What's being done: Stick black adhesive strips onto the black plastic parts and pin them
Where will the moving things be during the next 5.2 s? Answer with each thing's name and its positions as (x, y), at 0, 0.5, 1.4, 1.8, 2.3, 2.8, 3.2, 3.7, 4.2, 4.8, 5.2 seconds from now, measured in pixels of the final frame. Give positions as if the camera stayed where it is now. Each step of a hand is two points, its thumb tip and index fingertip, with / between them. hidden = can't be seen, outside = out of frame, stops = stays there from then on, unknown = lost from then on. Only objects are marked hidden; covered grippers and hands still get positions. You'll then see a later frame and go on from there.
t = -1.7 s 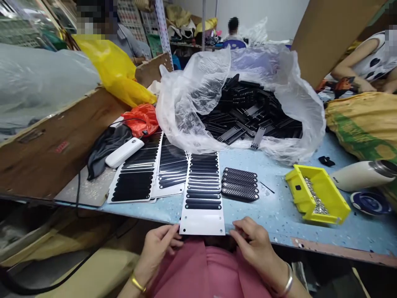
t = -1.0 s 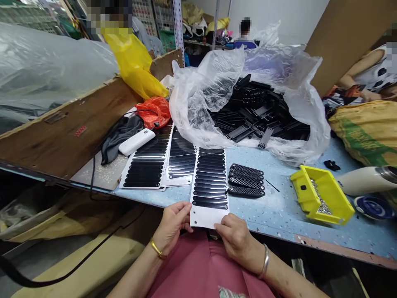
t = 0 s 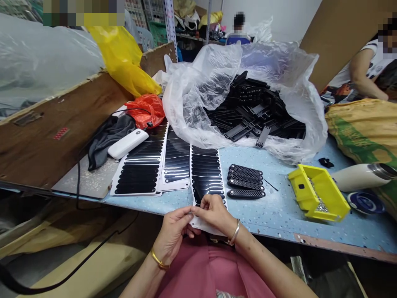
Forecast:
white backing sheet of black strips: (207, 186) (207, 191) (199, 192) (198, 191) (198, 186) stops
black adhesive strip: (198, 199) (197, 206) (235, 208) (282, 205) (274, 200) (248, 192) stops
left hand: (197, 213)/(199, 210) (196, 209)/(195, 212) (188, 205)/(184, 203) (190, 199)/(185, 192) (231, 192)/(235, 189) (230, 191)/(234, 189) (231, 192)/(234, 189) (230, 191)/(233, 189) (230, 191)/(233, 189) (232, 185)/(232, 190) (232, 186)/(232, 189)
right hand: (192, 208)/(200, 212) (199, 209)/(200, 210) (248, 207)/(244, 209) (318, 217)/(311, 211) (299, 204)/(298, 199) (266, 194)/(269, 189) (264, 193)/(266, 190) (263, 193)/(265, 190) stops

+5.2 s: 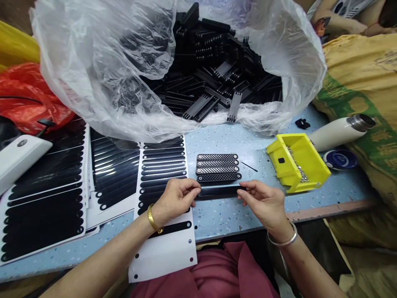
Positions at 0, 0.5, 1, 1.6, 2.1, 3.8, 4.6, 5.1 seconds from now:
black adhesive strip: (219, 190) (217, 190) (217, 189) (217, 191) (229, 191) (219, 192) (237, 189) (235, 193)
black patterned plastic part: (218, 196) (217, 195) (217, 195) (217, 197) (229, 196) (219, 196) (237, 192) (235, 195)
thin black pin: (249, 166) (249, 166) (249, 166) (249, 166) (249, 166) (249, 166) (255, 164) (262, 198)
left hand: (201, 190)/(202, 193) (201, 189)/(202, 192) (201, 189)/(202, 192) (200, 195)/(206, 194) (209, 213)/(228, 198) (132, 240)/(130, 226) (240, 195)/(247, 191) (240, 197)/(244, 195)
right hand: (239, 190)/(239, 185) (240, 190)/(237, 189) (240, 190)/(237, 191) (239, 190)/(236, 189) (241, 195)/(240, 194) (262, 201)/(258, 196) (262, 168)/(256, 171) (270, 201)/(266, 206)

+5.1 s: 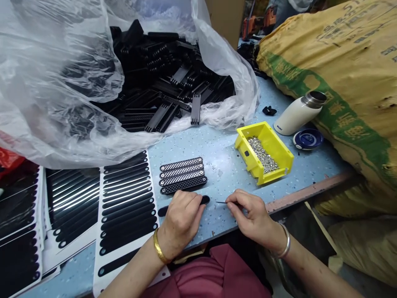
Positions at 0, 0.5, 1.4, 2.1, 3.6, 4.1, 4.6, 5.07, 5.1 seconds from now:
black adhesive strip: (202, 200) (202, 200) (179, 210) (170, 211) (201, 196) stops
black patterned plastic part: (203, 202) (202, 201) (180, 214) (171, 214) (201, 198) stops
thin black pin: (223, 202) (214, 200) (207, 209) (163, 221) (211, 194) (214, 198) (210, 197) (207, 197) (207, 197)
left hand: (203, 205)/(206, 202) (203, 204)/(205, 201) (155, 240)/(160, 229) (158, 223)/(160, 220) (199, 199)/(204, 192) (203, 202)/(207, 196) stops
right hand: (231, 203)/(228, 209) (223, 205)/(212, 204) (216, 212)/(210, 214) (175, 224)/(166, 226) (218, 195)/(213, 200) (220, 199)/(217, 208) (217, 197)/(213, 207) (214, 199)/(214, 207) (213, 199)/(213, 206)

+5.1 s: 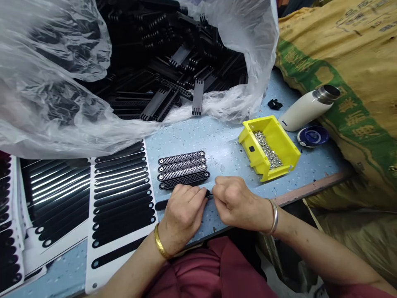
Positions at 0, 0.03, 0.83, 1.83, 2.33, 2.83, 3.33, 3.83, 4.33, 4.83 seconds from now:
black adhesive strip: (205, 194) (205, 194) (205, 194) (206, 195) (206, 195) (160, 205) (161, 206) (160, 207) (160, 207) (200, 202)
black patterned plastic part: (205, 195) (205, 196) (205, 195) (206, 196) (206, 196) (161, 208) (162, 208) (161, 208) (161, 208) (202, 202)
thin black pin: (211, 194) (210, 194) (212, 195) (217, 199) (212, 199) (211, 200) (209, 200) (218, 187) (229, 182) (220, 189)
left hand: (205, 199)/(210, 192) (205, 199)/(210, 193) (206, 198)/(210, 193) (206, 199)/(211, 195) (206, 199)/(211, 195) (204, 199)/(205, 203) (207, 199)/(211, 194) (206, 199)/(210, 195) (206, 199)/(211, 196) (202, 207)/(210, 196)
right hand: (218, 196)/(218, 204) (217, 196)/(217, 203) (215, 193)/(216, 200) (222, 196)/(221, 203) (219, 196)/(217, 205) (212, 198)/(211, 202) (211, 197)/(213, 202) (223, 186)/(220, 193) (229, 180)/(227, 178) (202, 200)/(210, 205)

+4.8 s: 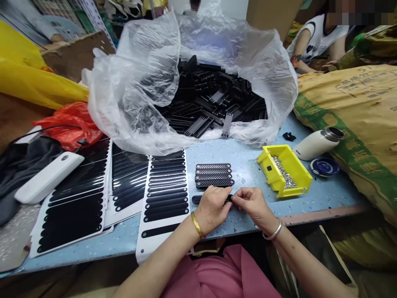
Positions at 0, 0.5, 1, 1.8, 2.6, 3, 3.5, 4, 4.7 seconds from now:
black adhesive strip: (228, 198) (212, 199) (212, 204) (216, 203) (215, 200) stops
black patterned plastic part: (228, 200) (213, 204) (218, 203) (215, 197) stops
left hand: (230, 201)/(237, 194) (199, 202)/(199, 201) (198, 204)/(201, 201) (192, 206)/(198, 196) (193, 204)/(198, 198) (193, 205)/(198, 199) (194, 203)/(198, 197) (192, 201)/(197, 196) (195, 204)/(198, 199)
right hand: (230, 196)/(235, 202) (232, 199)/(235, 205) (229, 209)/(231, 223) (237, 203)/(242, 214) (235, 198)/(240, 204) (234, 195)/(239, 202) (232, 196)/(237, 202) (232, 195)/(237, 200) (231, 193)/(236, 198)

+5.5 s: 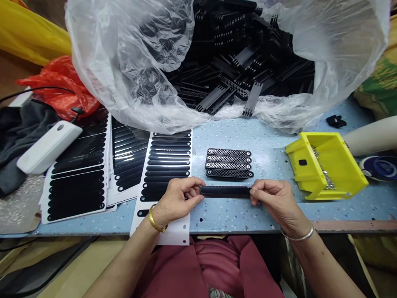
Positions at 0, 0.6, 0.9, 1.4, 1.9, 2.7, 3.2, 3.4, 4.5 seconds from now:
black adhesive strip: (225, 192) (226, 192) (226, 194) (226, 193) (226, 191) (226, 195) (227, 197) (226, 197) (257, 200)
black patterned plastic part: (227, 188) (227, 188) (227, 188) (227, 188) (225, 195) (226, 197) (227, 199) (225, 198) (251, 200)
left hand: (203, 196)/(206, 188) (206, 194)/(206, 189) (205, 194)/(206, 189) (206, 191)/(205, 189) (206, 187)/(207, 190) (204, 186)/(208, 189) (207, 195)/(209, 189) (208, 195)/(209, 188) (252, 202)/(249, 209)
right hand: (249, 190)/(255, 196) (252, 196)/(256, 204) (253, 204)/(257, 214) (252, 193)/(256, 203) (250, 190)/(257, 199) (260, 197)/(263, 211) (255, 205)/(259, 220) (259, 203)/(262, 218) (263, 215)/(258, 231)

